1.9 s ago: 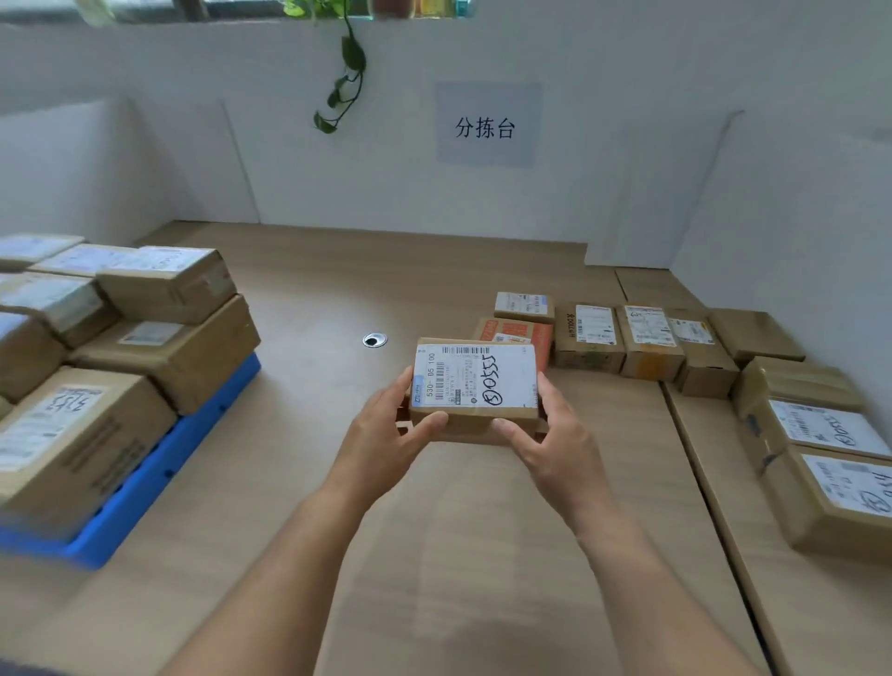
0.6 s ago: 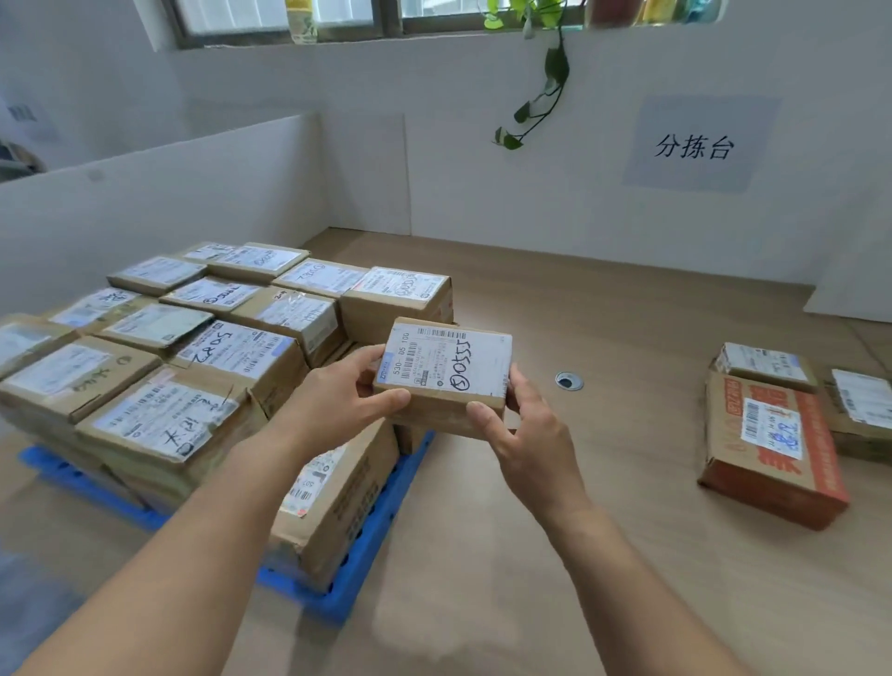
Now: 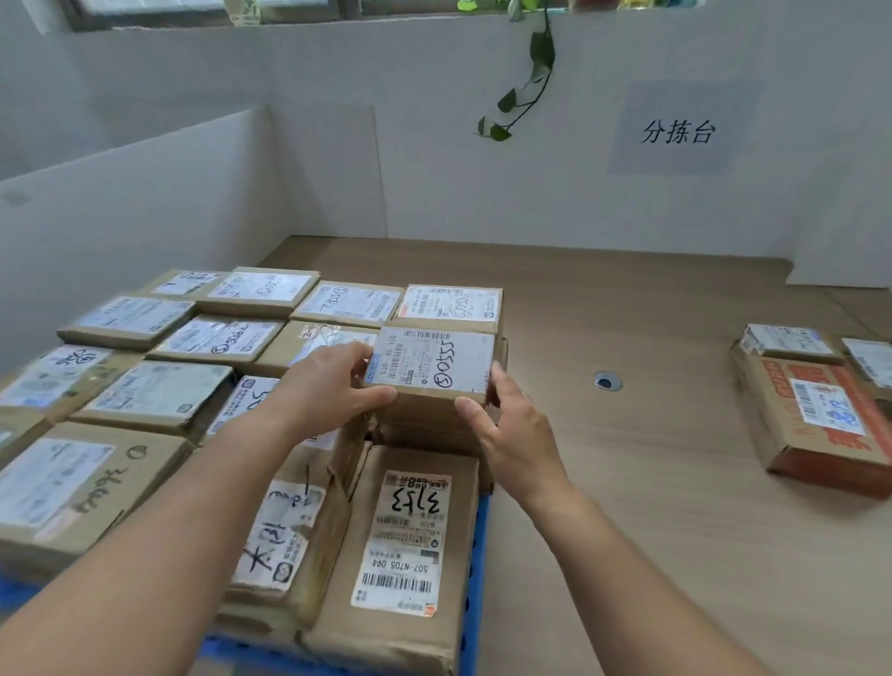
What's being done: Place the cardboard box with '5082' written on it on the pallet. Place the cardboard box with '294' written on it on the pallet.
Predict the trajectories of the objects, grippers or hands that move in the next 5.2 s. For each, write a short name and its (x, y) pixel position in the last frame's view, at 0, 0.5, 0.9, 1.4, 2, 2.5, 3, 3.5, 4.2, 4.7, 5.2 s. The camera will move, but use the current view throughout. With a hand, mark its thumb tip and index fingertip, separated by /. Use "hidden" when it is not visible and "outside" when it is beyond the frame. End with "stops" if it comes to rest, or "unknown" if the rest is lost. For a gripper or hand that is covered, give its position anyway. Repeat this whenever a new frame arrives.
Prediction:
left hand: (395, 389)/(378, 354) (396, 383)/(372, 367) (419, 346)/(392, 308) (622, 474)/(579, 442) outside outside outside outside outside outside outside
right hand: (458, 396)/(485, 353) (457, 386)/(481, 352) (498, 383)/(517, 349) (657, 474)/(666, 433) outside outside outside outside outside outside outside

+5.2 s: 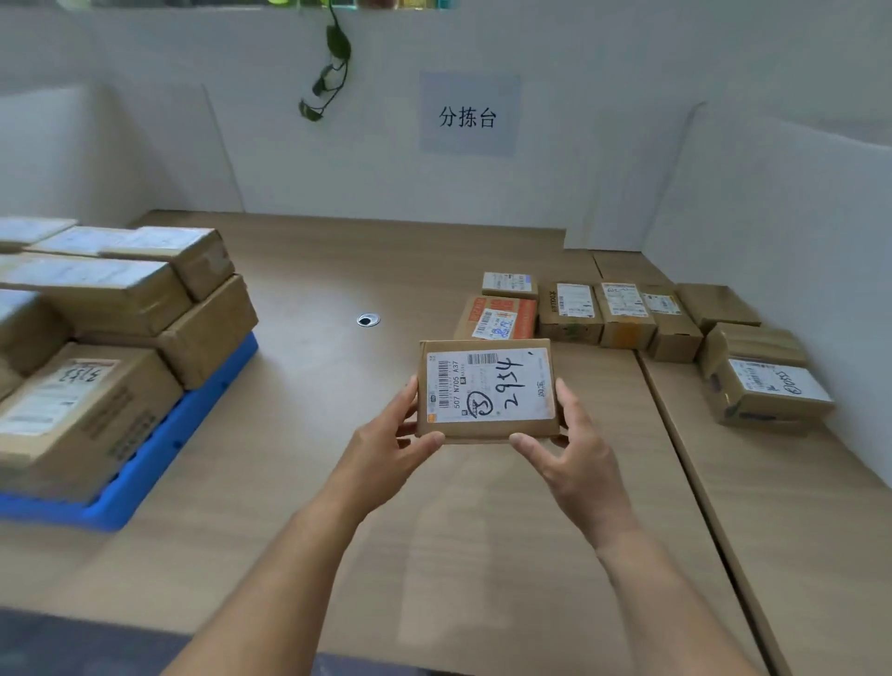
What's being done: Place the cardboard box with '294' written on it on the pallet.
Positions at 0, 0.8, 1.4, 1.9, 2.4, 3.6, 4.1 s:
cardboard box marked 2954: (488, 389) (202, 371) (83, 329) (72, 330) (92, 339) stops
left hand: (438, 435)/(422, 369) (115, 418)/(97, 360) outside outside outside (86, 378)/(125, 359) (332, 474)/(340, 424)
right hand: (509, 437)/(557, 375) (226, 403)/(252, 343) (75, 352)/(124, 310) (43, 354)/(89, 319) (86, 371)/(112, 323) (163, 379)/(187, 336) (360, 469)/(390, 421)

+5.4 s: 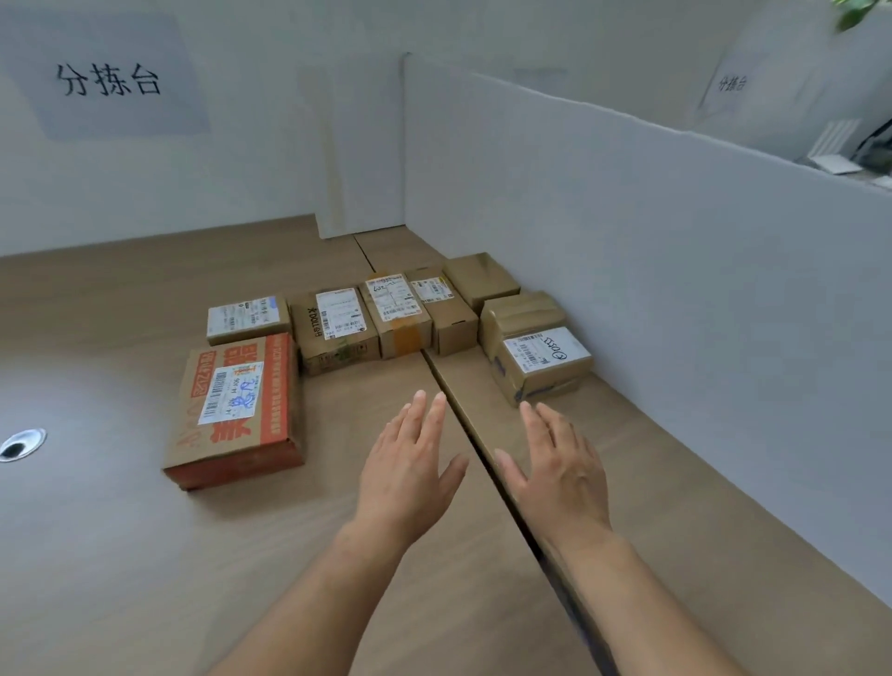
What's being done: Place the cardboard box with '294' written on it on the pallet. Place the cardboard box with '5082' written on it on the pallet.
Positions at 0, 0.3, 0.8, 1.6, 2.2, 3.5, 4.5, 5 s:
cardboard box marked 0555: (541, 362) (541, 362) (545, 356) (505, 389) (229, 607) hidden hidden hidden
left hand: (467, 443)/(438, 379) (520, 386)/(487, 346) (532, 364)/(514, 355) (484, 422)/(459, 370) outside/(111, 635) unknown
right hand: (501, 464)/(529, 415) (554, 391)/(578, 359) (575, 355)/(587, 343) (528, 418)/(545, 369) (289, 646)/(320, 515) unknown

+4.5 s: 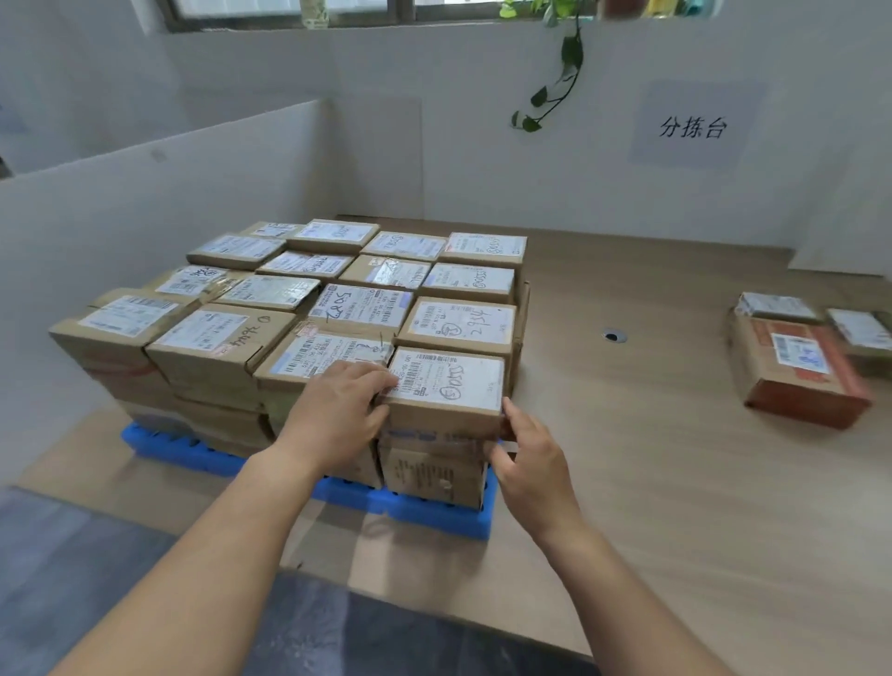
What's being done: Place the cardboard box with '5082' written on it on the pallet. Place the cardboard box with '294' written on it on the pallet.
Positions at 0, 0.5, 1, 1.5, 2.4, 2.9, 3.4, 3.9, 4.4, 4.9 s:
cardboard box with red print: (797, 368) (797, 368) (797, 368) (797, 368) (797, 368) (797, 368) (797, 368) (797, 364) (818, 356) (878, 367)
left hand: (387, 396)/(399, 369) (419, 352)/(416, 321) (417, 352)/(411, 321) (479, 344)/(479, 312) (796, 461)/(777, 394) outside/(864, 379) (818, 374)/(780, 339) (776, 372)/(747, 352) (795, 396)/(778, 355) (846, 429)/(841, 368)
right hand: (490, 439)/(499, 392) (536, 416)/(524, 378) (499, 402)/(484, 377) (557, 373)/(553, 346) (793, 487)/(837, 441) outside (876, 382)/outside (837, 393)/(849, 385) (850, 412)/(876, 384) outside

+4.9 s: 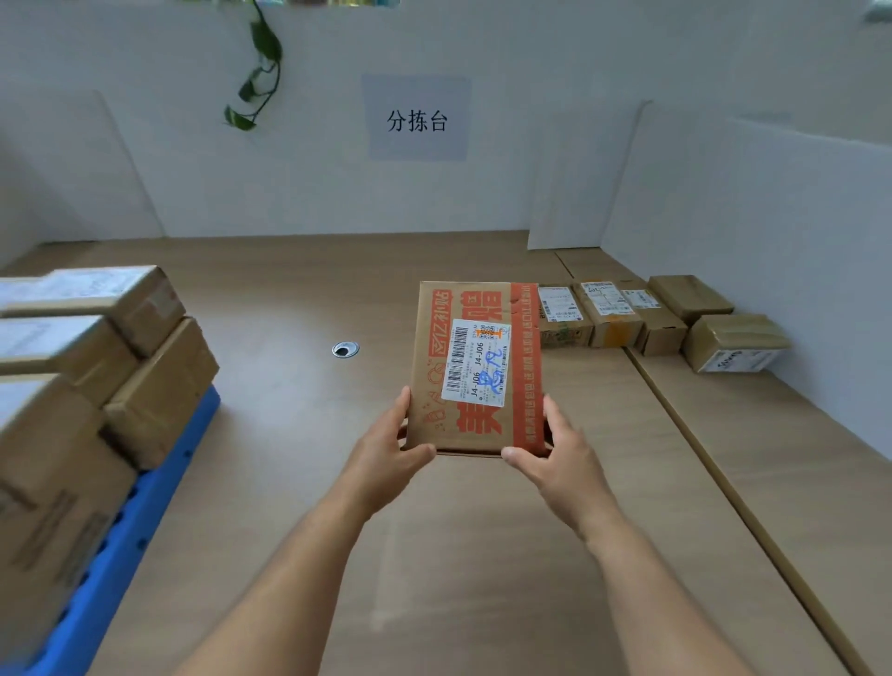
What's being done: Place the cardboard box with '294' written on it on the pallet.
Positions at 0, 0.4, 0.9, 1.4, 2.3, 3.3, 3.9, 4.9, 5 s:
cardboard box with red print: (477, 367) (431, 374) (289, 348) outside outside outside outside outside outside
left hand: (429, 447)/(428, 380) (369, 496)/(349, 410) (142, 521)/(112, 412) outside outside outside outside outside outside
right hand: (498, 453)/(532, 394) (464, 494)/(509, 404) (283, 504)/(353, 380) outside outside outside outside outside outside

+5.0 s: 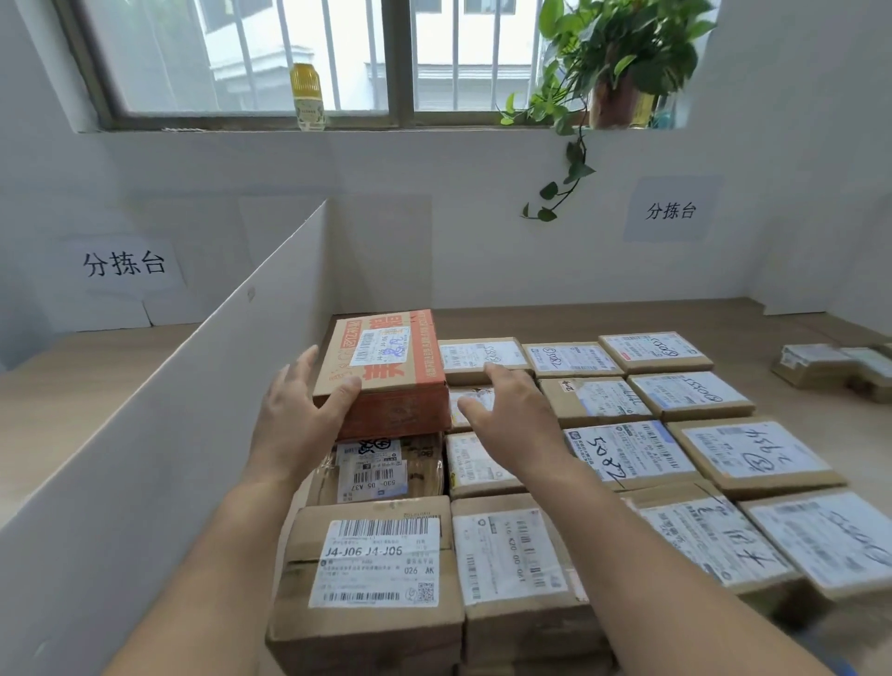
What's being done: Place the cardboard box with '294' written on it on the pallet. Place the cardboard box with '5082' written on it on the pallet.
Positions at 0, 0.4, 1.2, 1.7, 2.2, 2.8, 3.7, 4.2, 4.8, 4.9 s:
small cardboard box with blue-marked white label: (814, 364) (814, 364) (814, 364) (814, 364) (814, 364) (814, 364) (809, 361) (797, 371) (857, 373) (871, 372)
left hand: (352, 375)/(315, 343) (562, 431)/(522, 390) outside outside outside outside (837, 349)/(807, 348) (816, 363)/(806, 351) outside/(886, 347) outside
right hand: (463, 391)/(485, 358) (595, 402)/(600, 363) outside outside outside outside (866, 351)/(865, 353) (844, 366)/(845, 366) outside outside

